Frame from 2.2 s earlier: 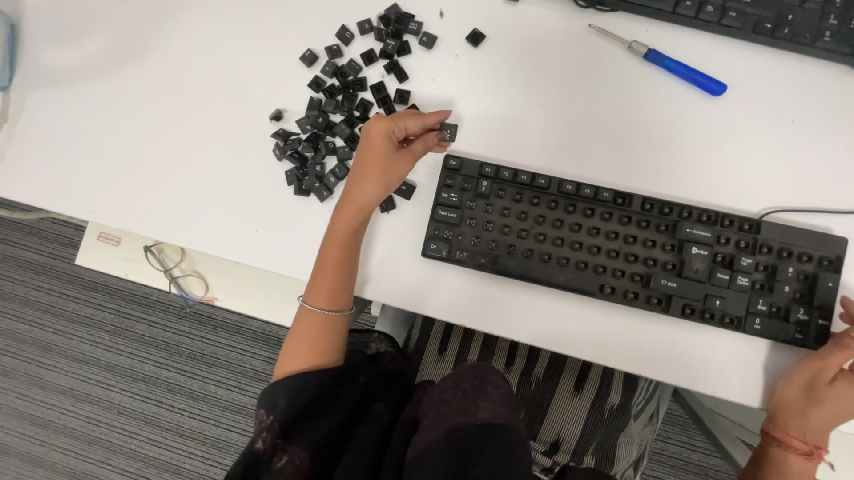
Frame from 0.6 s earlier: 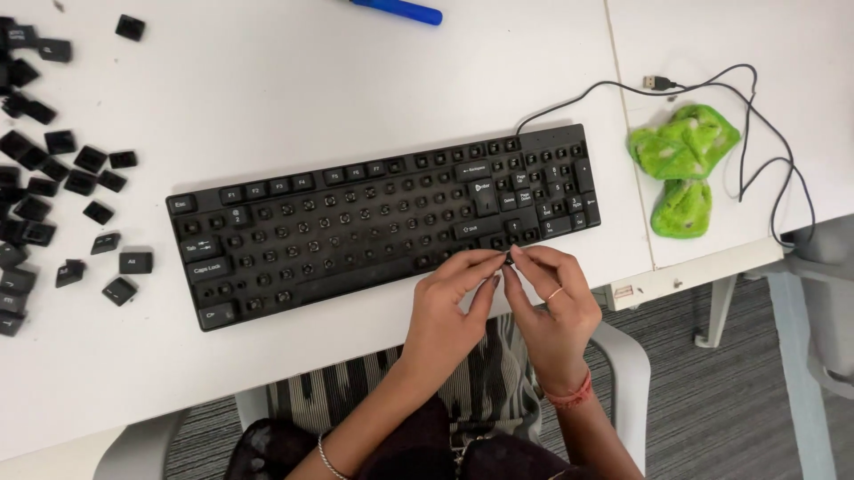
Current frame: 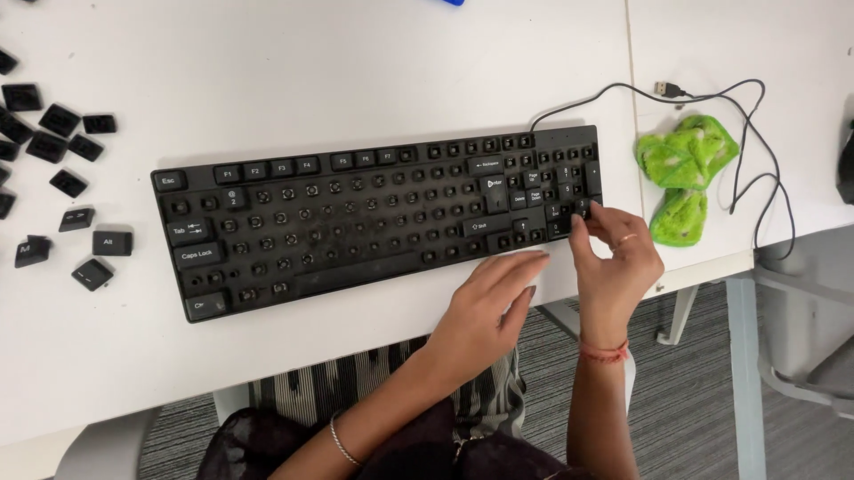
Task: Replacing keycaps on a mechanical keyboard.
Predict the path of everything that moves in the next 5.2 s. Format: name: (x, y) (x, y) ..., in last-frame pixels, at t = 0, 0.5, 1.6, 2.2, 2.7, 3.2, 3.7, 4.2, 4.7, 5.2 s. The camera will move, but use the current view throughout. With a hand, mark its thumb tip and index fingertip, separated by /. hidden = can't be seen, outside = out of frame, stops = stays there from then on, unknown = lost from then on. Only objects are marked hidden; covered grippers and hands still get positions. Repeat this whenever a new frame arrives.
black numpad 3 keycap: (583, 209) (570, 203) (584, 207) (588, 206) (601, 201) stops
black arrow keycap: hidden hidden hidden hidden hidden hidden hidden (69, 96) (333, 50) (333, 50)
black Print Screen keycap: hidden hidden hidden hidden hidden hidden hidden (63, 70) (57, 46) (126, 149)
left hand: (528, 291)/(543, 255) (515, 306)/(527, 280) (515, 296)/(520, 272) (513, 295)/(518, 269) (513, 298)/(518, 276) (486, 267)/(491, 248) (95, 111)/(49, 70) (65, 78)/(52, 57) (30, 56)/(29, 21) (40, 84)/(33, 49)
right hand: (577, 220)/(592, 205) (570, 211)/(580, 206) (577, 207)/(582, 210) (580, 207)/(591, 201) (625, 180)/(625, 177) (623, 190)/(610, 196) (614, 180)/(603, 174) (617, 180)/(610, 170) (616, 174)/(609, 169) (559, 85)/(556, 67)

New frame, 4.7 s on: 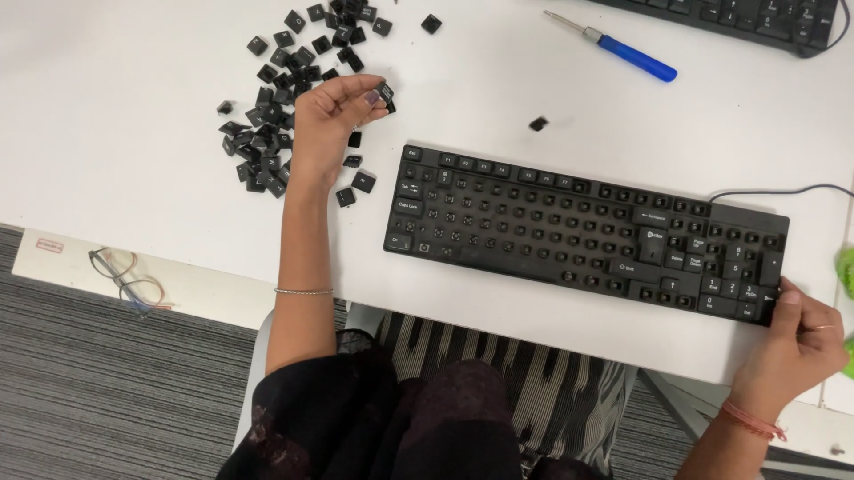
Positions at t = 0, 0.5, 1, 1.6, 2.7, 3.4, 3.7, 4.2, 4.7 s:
black arrow keycap: (538, 124) (538, 124) (595, 103) (634, 178) (683, 313) (661, 314) (669, 321) (663, 317) (659, 315)
black Print Screen keycap: (384, 93) (388, 155) (389, 155) (392, 140) (404, 152) stops
left hand: (370, 96)/(379, 79) (367, 111)/(375, 93) (389, 157)/(391, 148) (389, 131)/(391, 126) (594, 367)/(614, 338) stops
right hand: (788, 296)/(781, 288) (734, 190)/(735, 173) (591, 118)/(599, 89) (629, 188)/(643, 166) (677, 325)/(689, 306) (650, 325)/(670, 312) (642, 325)/(670, 316) (663, 327)/(670, 313) (654, 326)/(661, 307)

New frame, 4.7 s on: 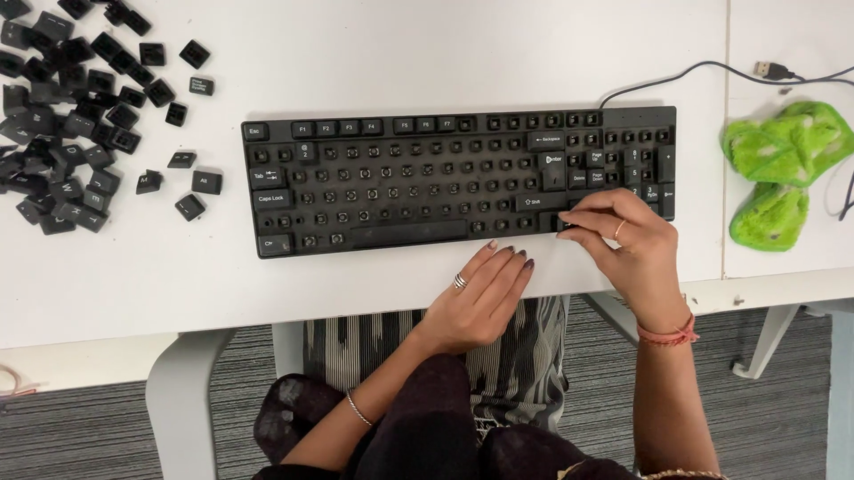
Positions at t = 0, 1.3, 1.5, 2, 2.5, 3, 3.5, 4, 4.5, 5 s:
black arrow keycap: (563, 224) (561, 222) (567, 220) (569, 223) (565, 222) (569, 221) (567, 222) (572, 218) (602, 217) (631, 216)
right hand: (562, 233)/(565, 212) (563, 227)/(569, 218) (572, 226)/(579, 211) (566, 233)/(578, 210) (569, 231)/(577, 213) (569, 229)/(580, 210) (578, 227)/(573, 213) (585, 240)/(572, 212) (581, 242)/(574, 214) (630, 219)/(643, 213)

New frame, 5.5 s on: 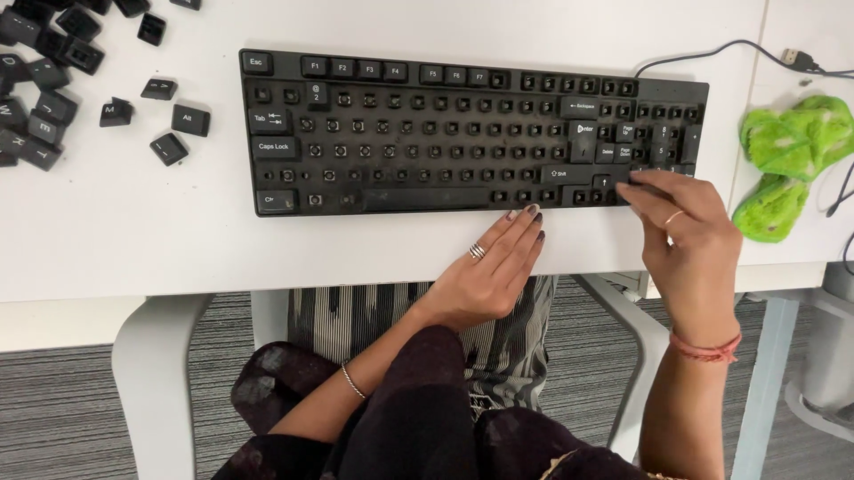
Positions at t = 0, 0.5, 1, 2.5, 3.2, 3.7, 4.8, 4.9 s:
black letter keycap: (159, 89) (159, 89) (159, 89) (159, 89) (159, 89) (159, 89) (117, 34) (117, 34)
left hand: (525, 263)/(535, 235) (524, 264)/(534, 235) (523, 261)/(534, 233) (523, 253)/(531, 227) (238, 160)/(213, 128) (125, 110)/(75, 92) (143, 54)/(103, 23) (141, 56)/(100, 21)
right hand: (639, 201)/(633, 181) (619, 204)/(626, 186) (621, 202)/(624, 189) (633, 199)/(619, 187) (648, 189)/(652, 191) (645, 190)/(651, 187) (632, 188)/(638, 182) (631, 188)/(637, 181)

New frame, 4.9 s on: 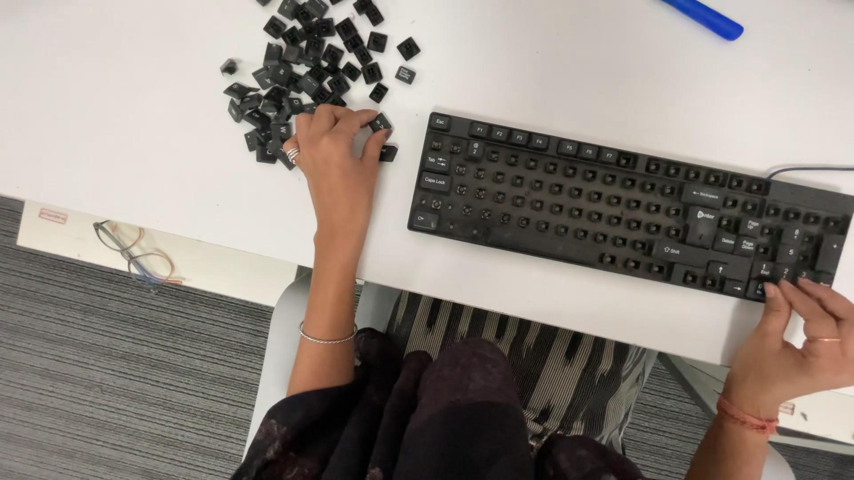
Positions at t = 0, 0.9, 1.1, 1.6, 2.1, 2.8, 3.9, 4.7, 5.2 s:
black Print Screen keycap: (406, 75) (415, 81) (430, 100) (598, 271) (620, 326) (632, 340) (627, 324) (774, 235) (756, 203)
black letter keycap: (380, 124) hidden hidden (408, 125) stops
left hand: (385, 136)/(373, 117) (410, 92)/(410, 75) (426, 112)/(428, 95) (585, 279)/(593, 260) (614, 328)/(625, 320) (621, 339)/(633, 333) (612, 328)/(628, 317) (622, 332)/(639, 301) (612, 328)/(633, 300)
right hand: (772, 307)/(779, 300) (766, 307)/(772, 303) (764, 302)/(771, 298) (708, 324)/(723, 314) (627, 328)/(633, 318) (632, 343)/(641, 334) (624, 337)/(636, 321) (778, 244)/(793, 232) (764, 209)/(766, 193)

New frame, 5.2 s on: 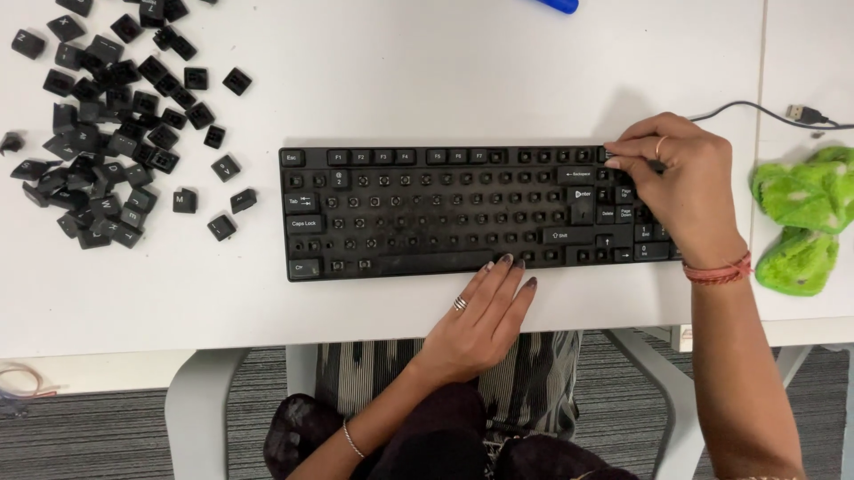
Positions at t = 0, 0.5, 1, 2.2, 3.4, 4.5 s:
black square keycap: (236, 81) (236, 81) (236, 81) (236, 81) (222, 52) (473, 259)
left hand: (514, 311)/(524, 278) (514, 310)/(520, 278) (511, 305)/(521, 276) (508, 300)/(518, 276) (222, 54)/(219, 42) (466, 267)/(468, 253)
right hand: (617, 157)/(614, 141) (619, 149)/(611, 149) (611, 147)/(617, 135) (607, 148)/(612, 132) (669, 241)/(677, 243) (477, 280)/(484, 254)

